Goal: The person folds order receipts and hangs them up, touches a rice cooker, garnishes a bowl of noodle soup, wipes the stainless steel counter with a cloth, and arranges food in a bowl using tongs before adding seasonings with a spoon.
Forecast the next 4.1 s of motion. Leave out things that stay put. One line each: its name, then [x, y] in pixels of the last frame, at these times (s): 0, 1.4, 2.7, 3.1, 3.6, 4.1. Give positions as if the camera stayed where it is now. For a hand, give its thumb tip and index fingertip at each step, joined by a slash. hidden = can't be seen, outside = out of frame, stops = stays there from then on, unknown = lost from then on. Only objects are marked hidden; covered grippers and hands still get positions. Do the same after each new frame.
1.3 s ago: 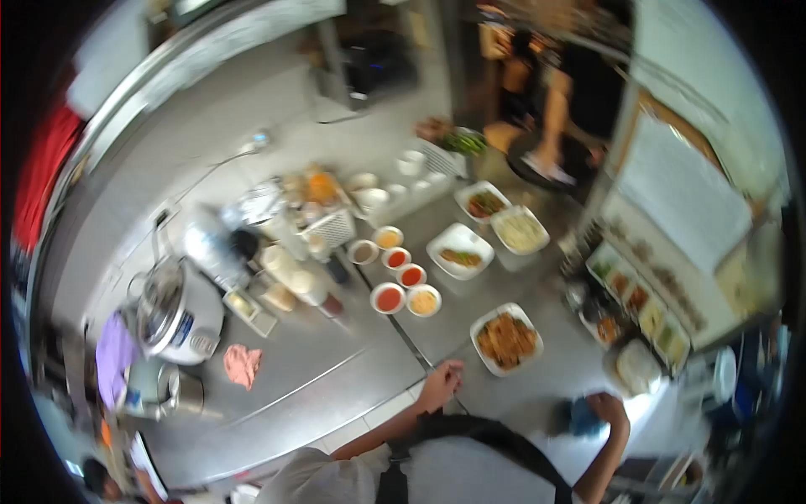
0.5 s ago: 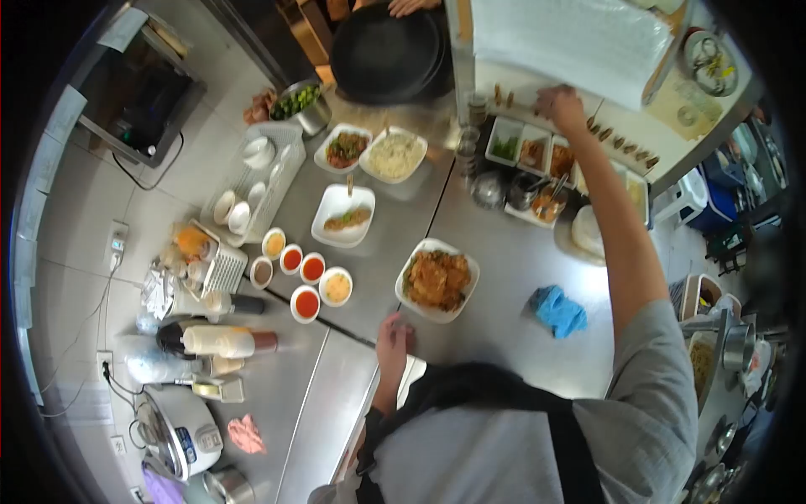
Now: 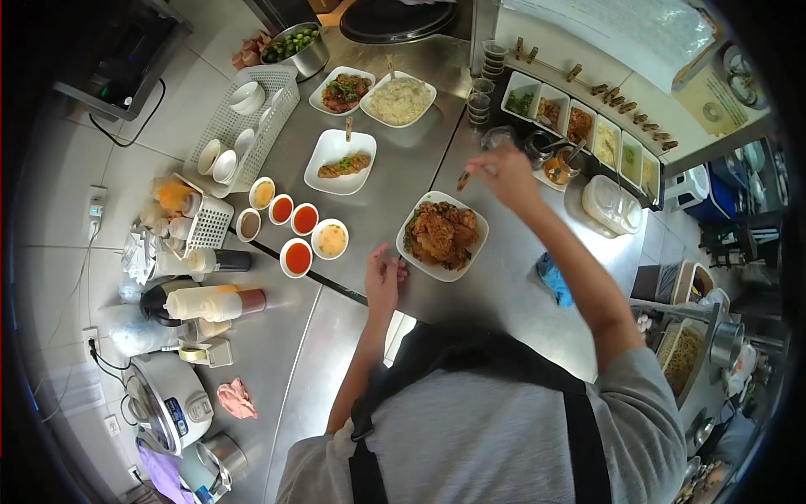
wooden clothespin: [463, 179] [364, 140] stops
white order receipt: hidden hidden [449, 326] [448, 317] [372, 268] [55, 129]
left hand: [394, 259]/[387, 245] [113, 131]/[88, 141] [457, 291]/[452, 264] [458, 294]/[450, 261] [383, 243]/[373, 207] unknown
right hand: [474, 169]/[474, 161] [441, 244]/[439, 235] [479, 278]/[477, 271] [457, 278]/[460, 276] [490, 266]/[498, 244] [489, 274]/[494, 256]

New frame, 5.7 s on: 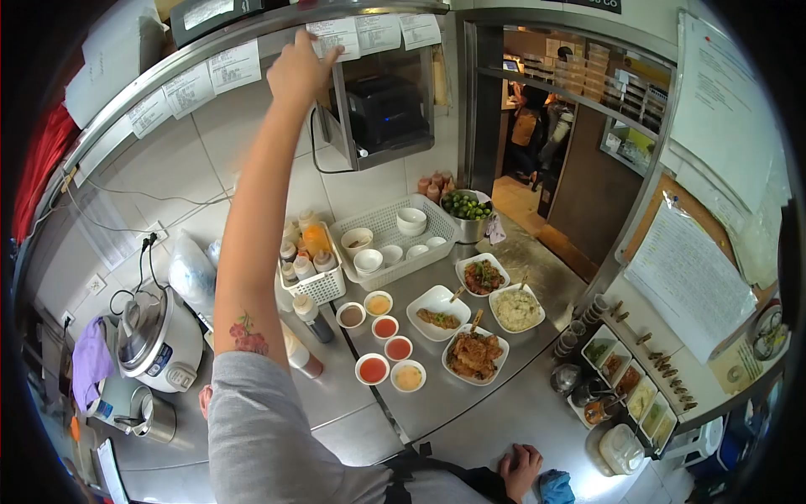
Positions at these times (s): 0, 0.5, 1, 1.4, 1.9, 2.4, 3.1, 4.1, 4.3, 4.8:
white order receipt: [234, 67] [266, 55] [282, 51] [278, 51] [278, 51] [278, 51] [278, 51] hidden hidden hidden
white order receipt: [189, 89] [189, 89] [189, 89] [203, 84] [235, 69] [232, 69] [232, 69] hidden hidden hidden
white order receipt: [149, 113] [149, 113] [149, 113] [149, 113] [149, 113] [153, 111] [161, 102] hidden hidden hidden
left hand: [326, 53]/[309, 38] [308, 81]/[274, 51] [322, 68]/[286, 34] [247, 89]/[204, 72] [285, 71]/[236, 53] [201, 112]/[160, 96] [162, 116]/[170, 85] [261, 260]/[237, 254] [443, 468]/[435, 478] [336, 490]/[347, 487]
right hand: [508, 458]/[518, 447] [508, 457]/[515, 446] [506, 457]/[515, 446] [504, 456]/[513, 446] [505, 457]/[513, 448] [503, 459]/[512, 447] [508, 461]/[516, 450] [510, 455]/[515, 448] [475, 468]/[479, 466] outside

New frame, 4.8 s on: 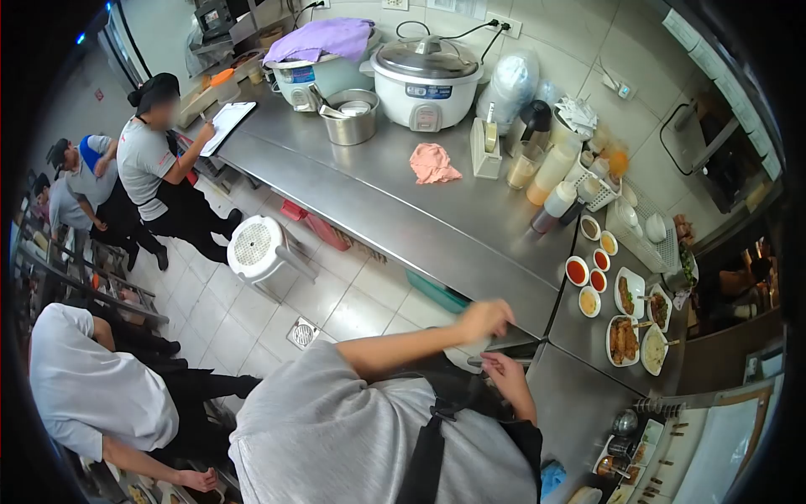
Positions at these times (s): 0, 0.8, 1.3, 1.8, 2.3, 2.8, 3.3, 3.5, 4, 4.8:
left hand: [503, 314]/[508, 320] [305, 110]/[309, 112] [301, 109]/[305, 113] [305, 110]/[306, 112] [303, 106]/[303, 111] [305, 108]/[305, 112] [303, 107]/[307, 108] [302, 107]/[307, 109] [302, 105]/[304, 109] [335, 170]/[332, 177]
right hand: [485, 366]/[486, 357] [370, 234]/[372, 233] [359, 205]/[360, 205] [365, 205]/[368, 202] [362, 202]/[364, 199] [365, 189]/[367, 189] [367, 190]/[367, 188] [367, 188]/[367, 187] [368, 189]/[369, 187] [342, 207]/[347, 209]

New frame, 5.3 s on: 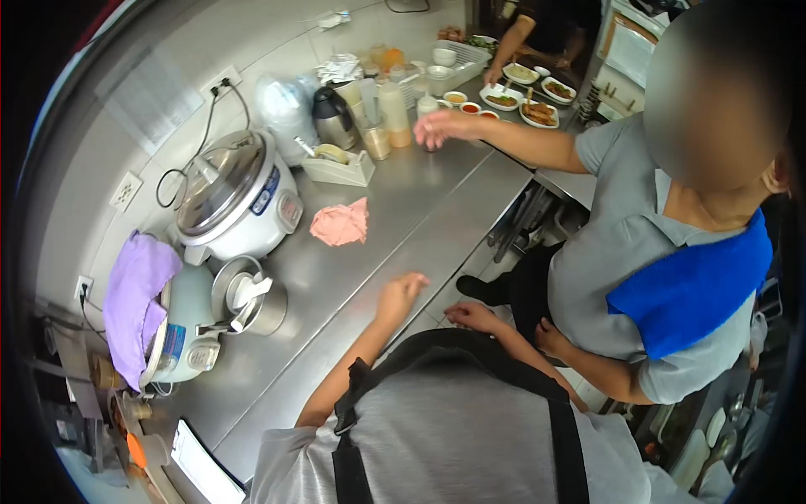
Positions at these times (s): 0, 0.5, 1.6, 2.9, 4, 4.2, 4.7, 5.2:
left hand: [423, 279]/[423, 284] [413, 330]/[412, 328] [398, 330]/[398, 334] [502, 353]/[501, 347] [203, 476]/[201, 476] [205, 478]/[198, 477] [499, 430]/[496, 424] [621, 382]/[623, 368]
right hand: [450, 316]/[446, 313] [453, 349]/[451, 347] [461, 349]/[468, 348] [563, 418]/[557, 421] [440, 385]/[440, 382] [464, 408]/[464, 404] [563, 419]/[566, 423] [635, 304]/[632, 302]

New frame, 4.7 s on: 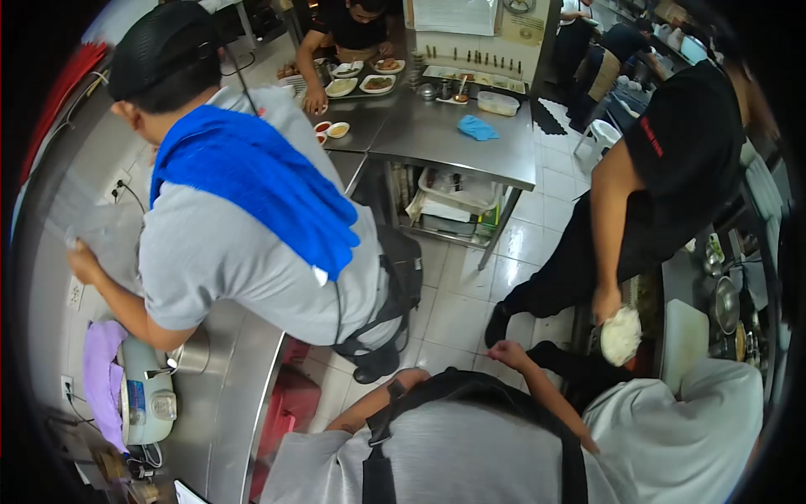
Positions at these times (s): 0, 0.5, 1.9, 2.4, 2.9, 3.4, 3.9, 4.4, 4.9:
blue cloth: [477, 127] [477, 127] [409, 147] [420, 123] stops
left hand: [430, 388]/[429, 385] [503, 287]/[504, 274] [428, 159]/[423, 162] [343, 145]/[317, 141] [324, 139]/[295, 133] [310, 137]/[286, 132] [311, 148]/[301, 140] [352, 121]/[349, 116] [388, 157]/[389, 165]
right hand: [486, 353]/[495, 356] [496, 212]/[496, 213] [404, 113]/[409, 119] [387, 106]/[381, 104] [329, 115]/[332, 125] [319, 117]/[318, 123] [337, 133]/[333, 130] [344, 143]/[337, 143] [368, 147]/[360, 147]

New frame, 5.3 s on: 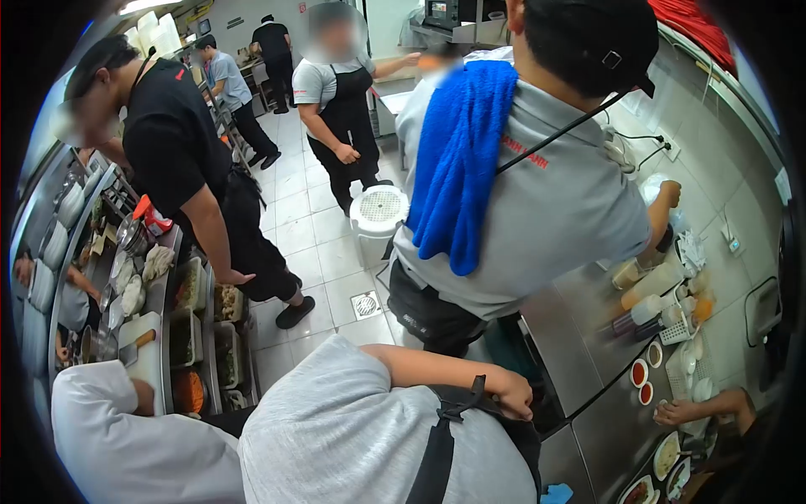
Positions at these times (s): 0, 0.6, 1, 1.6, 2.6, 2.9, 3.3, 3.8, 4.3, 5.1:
left hand: [525, 417]/[515, 409] [96, 112]/[81, 117] [133, 150]/[144, 127] [492, 439]/[480, 450] [486, 436]/[477, 439] [499, 336]/[487, 351] [290, 195]/[307, 258] [349, 194]/[347, 176] [496, 262]/[506, 272] [505, 299]/[510, 295]
right hand: [537, 428]/[545, 418] [564, 410]/[572, 403] [563, 407]/[568, 402] [566, 426]/[557, 426] [562, 420]/[552, 424] [563, 418]/[555, 419] [650, 379]/[653, 368] [585, 252]/[572, 242] [617, 272]/[596, 268] [582, 302]/[532, 293]

